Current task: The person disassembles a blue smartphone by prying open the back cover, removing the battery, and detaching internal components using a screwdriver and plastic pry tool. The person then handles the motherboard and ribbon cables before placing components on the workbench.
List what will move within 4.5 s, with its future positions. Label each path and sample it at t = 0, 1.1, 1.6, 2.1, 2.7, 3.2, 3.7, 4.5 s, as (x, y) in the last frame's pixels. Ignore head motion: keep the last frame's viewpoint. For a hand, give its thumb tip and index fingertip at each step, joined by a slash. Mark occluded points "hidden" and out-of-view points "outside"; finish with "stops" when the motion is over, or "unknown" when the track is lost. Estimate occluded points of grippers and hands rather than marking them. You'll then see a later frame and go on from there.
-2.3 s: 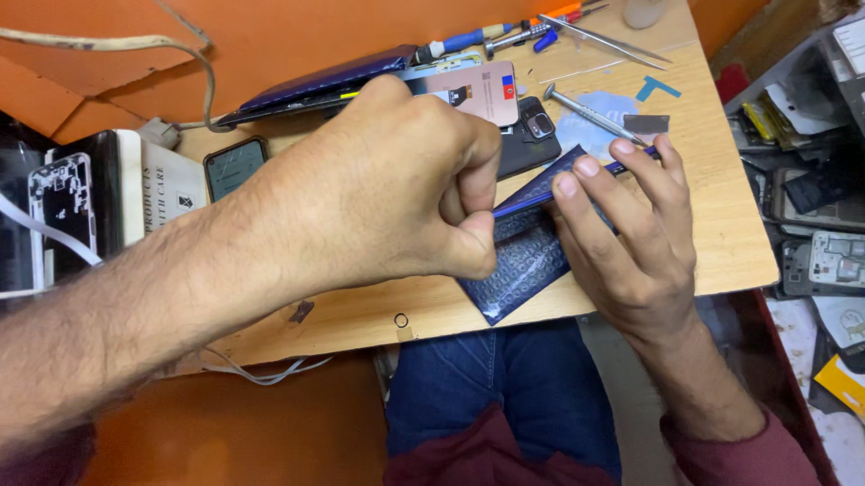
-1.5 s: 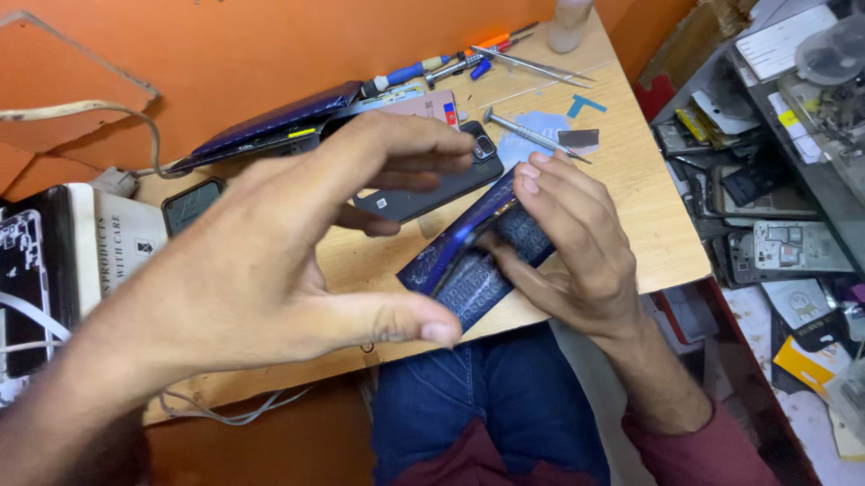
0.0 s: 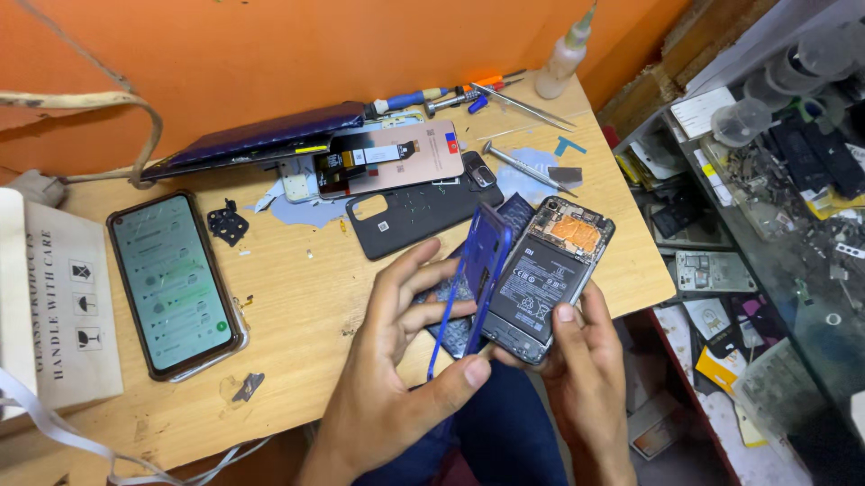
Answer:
opened smartphone with exposed battery: (545, 278) (542, 289) (542, 289) (522, 292) (487, 272) (480, 270) (483, 272) (487, 275)
blue phone frame: (470, 290) (641, 409) outside outside hidden hidden hidden hidden
left hand: (482, 363)/(430, 241) (637, 465)/(627, 364) unknown
right hand: (563, 302)/(544, 267) (731, 447)/(688, 400) outside unknown

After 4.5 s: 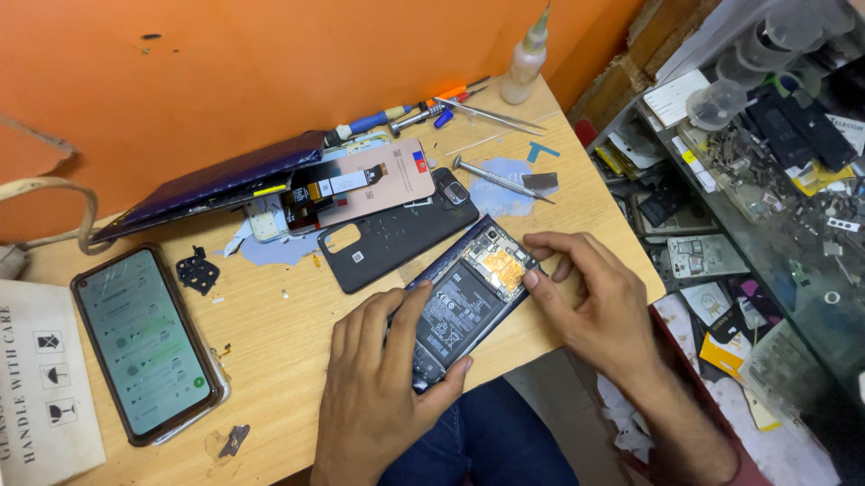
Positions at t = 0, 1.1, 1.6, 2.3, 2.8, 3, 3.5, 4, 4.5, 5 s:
opened smartphone with exposed battery: (462, 305) (460, 312) (516, 326) (423, 333) (393, 331) (386, 336) (393, 334) (398, 332) (401, 339) (383, 328)
silver precision screwdriver: (500, 180) (500, 180) (500, 180) (500, 180) (496, 178) (492, 147) (459, 134) stops
small dark rectangular piece: (539, 180) (539, 180) (539, 180) (539, 180) hidden hidden hidden (592, 231) (537, 155) (510, 144)
light blue printed plastic card: (501, 188) (501, 188) (501, 188) (501, 188) (501, 188) (501, 188) (501, 188) (501, 188) (501, 188) (542, 227)
left hand: (464, 365)/(422, 286) (471, 369)/(419, 284) (517, 395)/(444, 317) (381, 321)/(422, 282) (384, 330)/(389, 279) (384, 342)/(384, 287) (365, 343)/(392, 281) (372, 335)/(400, 281) (366, 340)/(401, 284) (322, 328)/(402, 279)
right hand: (527, 278)/(534, 241) (526, 253)/(524, 237) (572, 378)/(565, 331) (497, 260)/(488, 228) (496, 188)/(498, 172) (497, 158)/(498, 143) (514, 161)/(511, 144) (605, 259)/(602, 241) (554, 166)/(550, 147) (575, 275)/(574, 237)

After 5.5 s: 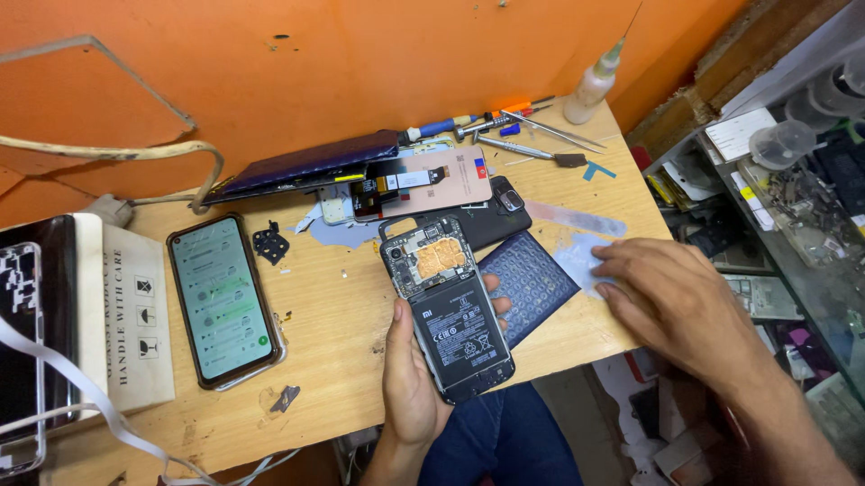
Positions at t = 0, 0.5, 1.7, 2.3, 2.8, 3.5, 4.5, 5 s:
opened smartphone with exposed battery: (447, 309) (445, 309) (497, 314) (526, 298) (515, 325) (522, 319) (526, 316) (533, 316)
dark blue bubble-wrap pouch: (520, 286) (520, 286) (520, 286) (477, 340) (547, 354) stops
light blue printed plastic card: (585, 262) (655, 305) (495, 95) stops
left hand: (394, 303)/(469, 272) (393, 302)/(471, 275) (455, 318)/(462, 281) (466, 355)/(437, 331) (496, 377)/(496, 342) (503, 365)/(503, 339) (485, 357)/(510, 338) (485, 358)/(513, 334)
right hand: (603, 301)/(606, 275) (676, 312)/(671, 291) (524, 333)/(511, 296) (538, 289)/(518, 256) (525, 325)/(508, 289) (553, 367)/(542, 307) (553, 365)/(541, 306) (560, 363)/(545, 304)

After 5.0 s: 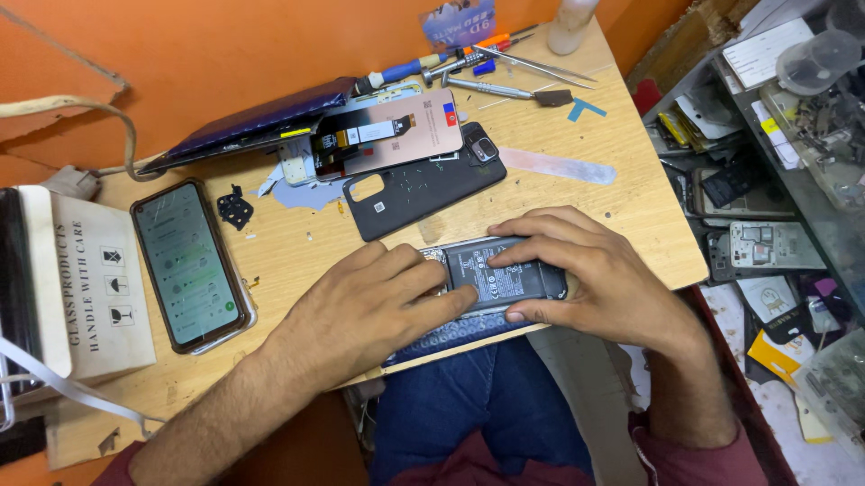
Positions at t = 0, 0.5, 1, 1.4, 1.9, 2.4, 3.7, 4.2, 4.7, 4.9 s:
white battery adhesive strip: hidden hidden hidden hidden hidden hidden hidden hidden (398, 320) (372, 333)
left hand: (428, 322)/(458, 296) (442, 324)/(455, 307) (440, 315)/(437, 306) (454, 315)/(448, 304) (427, 317)/(437, 304) (429, 317)/(449, 303) (411, 330)/(437, 314) (426, 329)/(432, 321) (346, 325)/(351, 327) (289, 348)/(295, 357)
right hand: (515, 325)/(499, 263) (516, 326)/(499, 265) (514, 325)/(499, 259) (511, 320)/(519, 200) (515, 320)/(508, 219) (512, 319)/(497, 229) (507, 319)/(490, 231) stops

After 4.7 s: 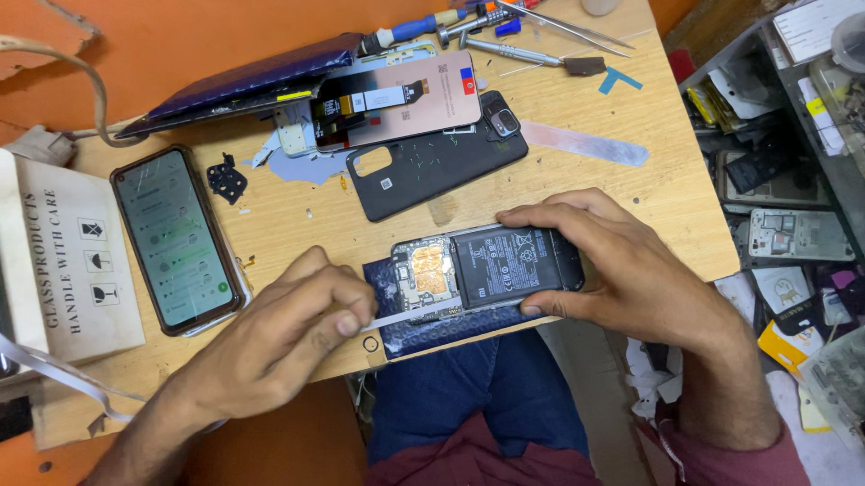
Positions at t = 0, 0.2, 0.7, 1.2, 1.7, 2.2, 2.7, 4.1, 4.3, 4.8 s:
opened smartphone with exposed battery: (488, 270) (488, 268) (481, 279) (519, 275) (531, 279) (540, 277) (541, 272) (528, 269) (522, 272) (537, 271)
white battery adhesive strip: (409, 315) (380, 327) (327, 398) (363, 392) (434, 369) (434, 327) hidden hidden (165, 468) (546, 453)
left hand: (352, 320)/(358, 321) (288, 343)/(295, 352) (162, 443)/(174, 444) (222, 417)/(208, 426) (366, 419)/(340, 418) (480, 313)/(458, 327) (479, 349)/(499, 312) unknown
right hand: (530, 318)/(510, 217) (533, 319)/(509, 219) (535, 321)/(498, 228) (578, 313)/(537, 219) (586, 319)/(546, 221) (591, 320)/(555, 220) (591, 316)/(558, 219) (584, 309)/(547, 217) (573, 314)/(538, 219) (545, 465)/(533, 414)

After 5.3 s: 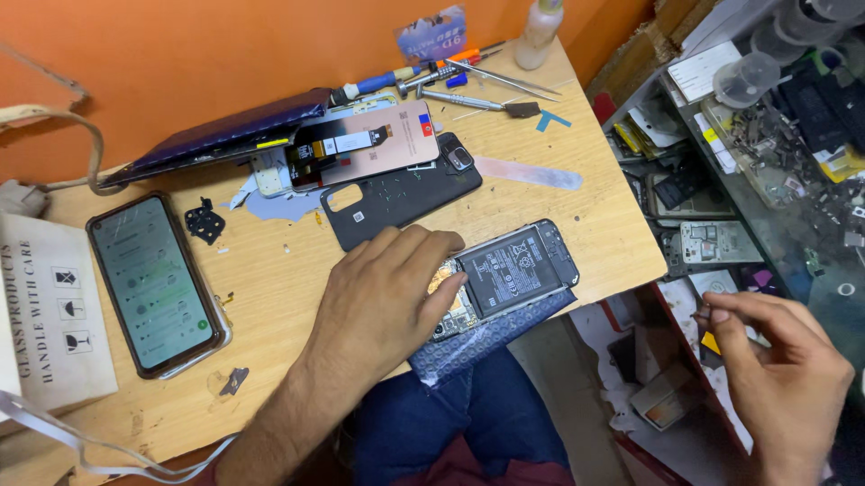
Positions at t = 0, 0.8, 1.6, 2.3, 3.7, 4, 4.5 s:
opened smartphone with exposed battery: (492, 279) (504, 279) (505, 273) (500, 273) (521, 280) stops
left hand: (461, 283)/(450, 252) (469, 280)/(476, 262) (473, 271)/(472, 259) (466, 270)/(474, 256) (476, 281)/(474, 272) (462, 283)/(462, 277) (457, 290)/(481, 274)
right hand: (717, 311)/(712, 298) (537, 320)/(523, 228) (536, 315)/(523, 219) (533, 314)/(520, 223) (545, 319)/(532, 228) (544, 318)/(526, 237) (540, 318)/(522, 237)

